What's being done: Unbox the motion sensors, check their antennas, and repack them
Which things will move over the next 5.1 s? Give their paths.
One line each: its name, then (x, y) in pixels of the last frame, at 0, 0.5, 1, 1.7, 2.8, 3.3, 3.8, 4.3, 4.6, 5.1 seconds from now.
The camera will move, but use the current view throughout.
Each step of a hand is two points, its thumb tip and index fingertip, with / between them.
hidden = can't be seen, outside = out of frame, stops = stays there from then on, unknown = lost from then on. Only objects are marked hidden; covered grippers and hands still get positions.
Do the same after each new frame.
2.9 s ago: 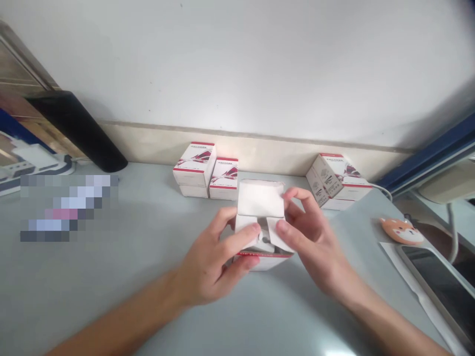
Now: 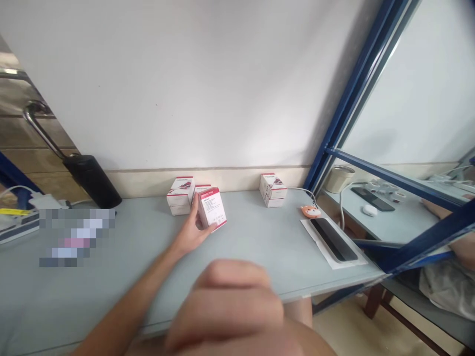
white and red sensor box: (212, 208) (201, 184) (202, 186) (200, 191) stops
white and red sensor box: (273, 185) (270, 185) (269, 187) (227, 214) (235, 222) (235, 225) (229, 223) (227, 218) (227, 220) (222, 227)
left hand: (216, 224)/(200, 195) (199, 200)/(203, 185) (213, 198)/(210, 193) (214, 214)/(209, 199) (226, 229)/(238, 222) (226, 232)/(235, 228) (222, 227)/(237, 222) (217, 226)/(230, 216) (219, 227)/(230, 207) (222, 232)/(234, 213)

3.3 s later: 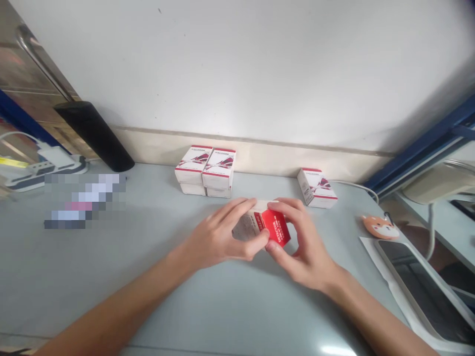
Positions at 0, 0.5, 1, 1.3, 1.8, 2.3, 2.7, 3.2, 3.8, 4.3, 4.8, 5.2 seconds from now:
white and red sensor box: (261, 224) (254, 219) (253, 212) (251, 216) (244, 223) (239, 214) (226, 207) (222, 205) stops
white motion sensor with antenna: hidden hidden hidden hidden hidden (273, 201) (286, 194) (264, 227) (258, 238) (259, 241) (256, 241) (258, 247)
clear plastic bag: hidden hidden hidden hidden hidden (281, 198) (295, 191) (305, 196) (277, 194) stops
left hand: (249, 235)/(263, 236) (244, 226)/(268, 228) (237, 225)/(259, 219) (240, 227)/(261, 204) (243, 234)/(266, 214) (238, 224)/(254, 199) (245, 219)/(255, 200) (255, 218)/(269, 219) (248, 229)/(267, 216) (249, 230)/(264, 223) (246, 231)/(263, 226) (250, 232)/(268, 235)
right hand: (268, 244)/(269, 209) (268, 237)/(272, 218) (294, 215)/(280, 209) (294, 233)/(283, 245) (274, 232)/(264, 216) (300, 196)/(294, 203) (330, 178)/(314, 186) (351, 177)/(342, 180) (283, 214)/(275, 190) (287, 204)/(278, 209) (280, 208)/(287, 227) (337, 173)/(335, 191)

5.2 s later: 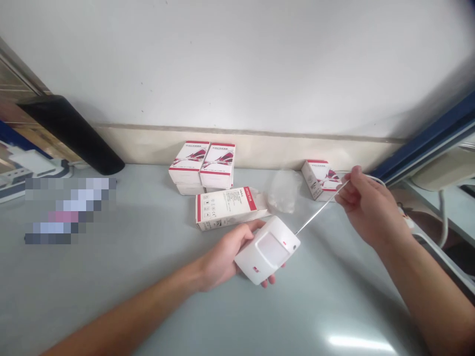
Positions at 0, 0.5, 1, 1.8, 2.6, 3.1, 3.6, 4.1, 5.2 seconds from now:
white motion sensor with antenna: (267, 250) (261, 244) (259, 244) (247, 249) (244, 248) (241, 244) (237, 233) (239, 237) (246, 252)
clear plastic bag: (284, 192) (284, 192) (284, 192) (284, 192) (284, 192) (284, 192) (284, 192) (294, 178) (294, 207)
left hand: (259, 235)/(277, 236) (257, 227)/(279, 237) (254, 231)/(276, 245) (233, 234)/(263, 230) (234, 233)/(261, 235) (230, 231)/(257, 229) (224, 225)/(251, 221) (225, 229)/(252, 221) (236, 240)/(264, 240)
right hand: (352, 164)/(349, 183) (398, 153)/(382, 172) (379, 152)/(371, 159) (330, 168)/(345, 146) (345, 168)/(349, 152) (314, 184)/(305, 175) (278, 223)/(266, 193) (305, 190)/(300, 178) (314, 177)/(304, 184)

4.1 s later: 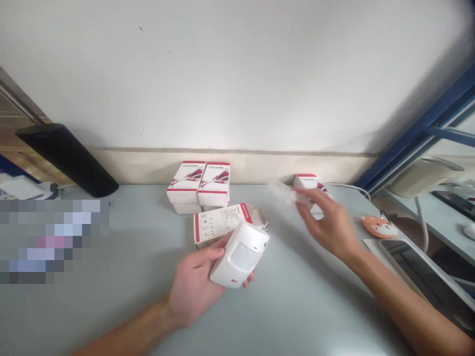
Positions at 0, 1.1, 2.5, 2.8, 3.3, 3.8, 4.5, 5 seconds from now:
white motion sensor with antenna: (240, 255) (247, 271) (243, 261) (247, 254) (260, 251) (264, 250) (260, 254) (254, 255)
clear plastic bag: (288, 194) (290, 221) (252, 225) (259, 225) (266, 244) (275, 249) (260, 247) (251, 251)
left hand: (226, 248)/(251, 238) (237, 258)/(264, 257) (236, 247)/(245, 240) (247, 257)/(248, 246) (253, 265)/(256, 236) (250, 264)/(256, 246) (261, 276)/(260, 248) (264, 278)/(257, 246)
right hand: (298, 205)/(293, 193) (306, 193)/(297, 198) (273, 263)/(258, 253) (273, 264)/(265, 271) (275, 256)/(267, 244) (273, 263)/(274, 259) (270, 283)/(262, 257) (262, 288)/(253, 256)

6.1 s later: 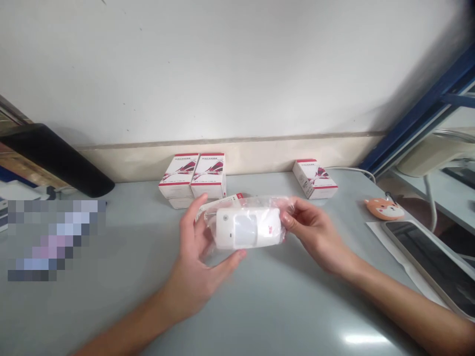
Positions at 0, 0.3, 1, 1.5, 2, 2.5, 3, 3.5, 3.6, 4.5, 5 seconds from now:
white and red sensor box: (236, 198) (236, 198) (236, 198) (236, 198) (236, 198) (236, 198) (236, 225) (256, 231) (253, 236) (245, 261) (251, 250)
white motion sensor with antenna: (247, 227) (251, 229) (250, 248) (255, 241) (250, 237) (252, 234) (274, 202) (286, 189) (286, 196) (282, 225) (252, 244)
clear plastic bag: (249, 222) (256, 224) (246, 256) (251, 249) (246, 241) (250, 230) (273, 196) (289, 181) (289, 188) (290, 210) (254, 242)
left hand: (240, 249)/(207, 198) (230, 249)/(242, 225) (225, 227)/(254, 231) (244, 256)/(237, 236) (218, 224)/(226, 283) (203, 211)/(222, 244) (232, 239)/(231, 235) (255, 238)/(263, 233) (251, 241)/(261, 241) (266, 272)/(239, 218) (265, 269)/(250, 230)
right hand: (282, 215)/(276, 218) (286, 217)/(284, 221) (277, 217)/(279, 230) (285, 204)/(286, 224) (278, 218)/(284, 227) (272, 267)/(257, 204) (275, 217)/(274, 189) (286, 218)/(298, 188) (284, 231)/(305, 206) (288, 261)/(300, 260) (279, 263)/(275, 238)

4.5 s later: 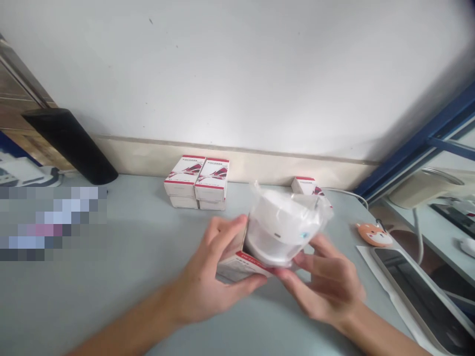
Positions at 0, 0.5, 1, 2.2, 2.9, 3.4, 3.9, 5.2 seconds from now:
white and red sensor box: (240, 261) (247, 252) (263, 259) (268, 257) (240, 236) (164, 145) (173, 157) (186, 156)
white and red sensor box: (307, 188) (307, 188) (307, 188) (307, 188) (307, 188) (307, 188) (307, 188) (250, 215)
white motion sensor with antenna: (278, 232) (248, 247) (259, 244) hidden hidden hidden hidden hidden
clear plastic bag: (286, 220) (250, 245) (261, 242) hidden hidden hidden hidden hidden
left hand: (257, 277)/(241, 219) (257, 274)/(249, 232) (252, 267)/(242, 246) (253, 267)/(241, 238) (212, 205)/(218, 207) (159, 182)/(166, 175) (162, 180)/(176, 173) (249, 230)/(246, 196)
right hand: (280, 268)/(292, 266) (271, 270)/(271, 243) (305, 207)/(298, 206) (282, 254)/(280, 251) (248, 289)/(266, 209) (185, 188)/(166, 146) (170, 177)/(160, 163) (274, 222)/(267, 194)

